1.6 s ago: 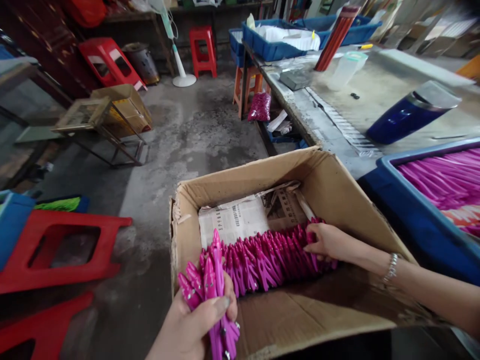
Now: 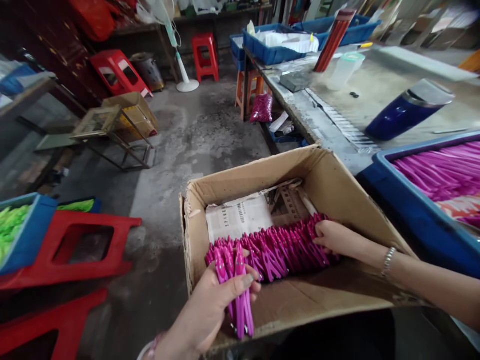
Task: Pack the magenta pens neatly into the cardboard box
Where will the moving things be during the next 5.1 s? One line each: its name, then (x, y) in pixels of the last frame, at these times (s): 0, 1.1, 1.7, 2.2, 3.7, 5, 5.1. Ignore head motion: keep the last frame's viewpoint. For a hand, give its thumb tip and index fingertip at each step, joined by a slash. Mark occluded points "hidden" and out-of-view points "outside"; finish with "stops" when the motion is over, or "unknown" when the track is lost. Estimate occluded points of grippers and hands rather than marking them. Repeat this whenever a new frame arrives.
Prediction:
bunch of magenta pens: (235, 287) (227, 269) (231, 281) (233, 280) (231, 280) stops
left hand: (251, 272)/(247, 262) (246, 263)/(245, 249) (244, 268)/(242, 263) (252, 270)/(254, 253) (250, 263)/(252, 249) (247, 261)/(250, 246) (245, 260)/(250, 252)
right hand: (311, 238)/(320, 243) (258, 241)/(265, 253) (277, 244)/(273, 241) (242, 272)/(250, 272) (242, 275)/(254, 285) unknown

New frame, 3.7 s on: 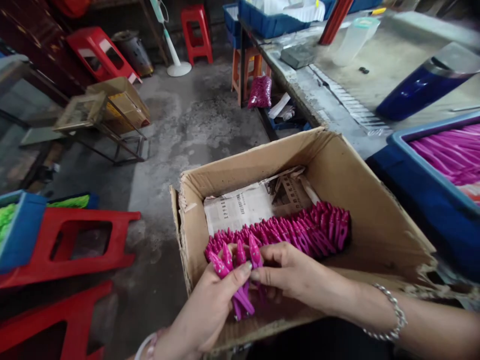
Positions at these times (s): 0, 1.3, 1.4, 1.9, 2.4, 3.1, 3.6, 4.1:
magenta pen: hidden hidden hidden hidden hidden (252, 275) (283, 255) hidden
left hand: (253, 259)/(255, 242) (250, 257)/(252, 240) (248, 256)/(252, 246) (251, 259)/(254, 258) (248, 255)/(254, 249) (246, 253)/(251, 236) (244, 253)/(252, 248) (245, 260)/(249, 243)

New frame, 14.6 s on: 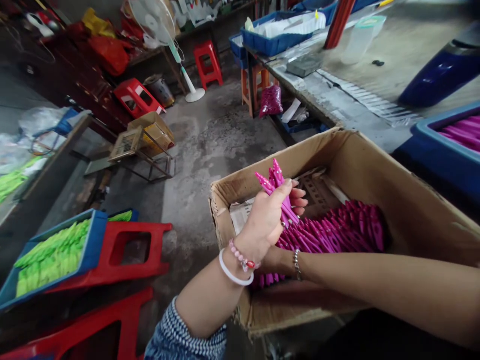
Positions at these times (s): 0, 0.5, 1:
handful of magenta pens: (279, 192) (278, 191) (295, 202)
left hand: (289, 181)/(297, 185) (290, 179)/(297, 182) (315, 200)/(319, 194)

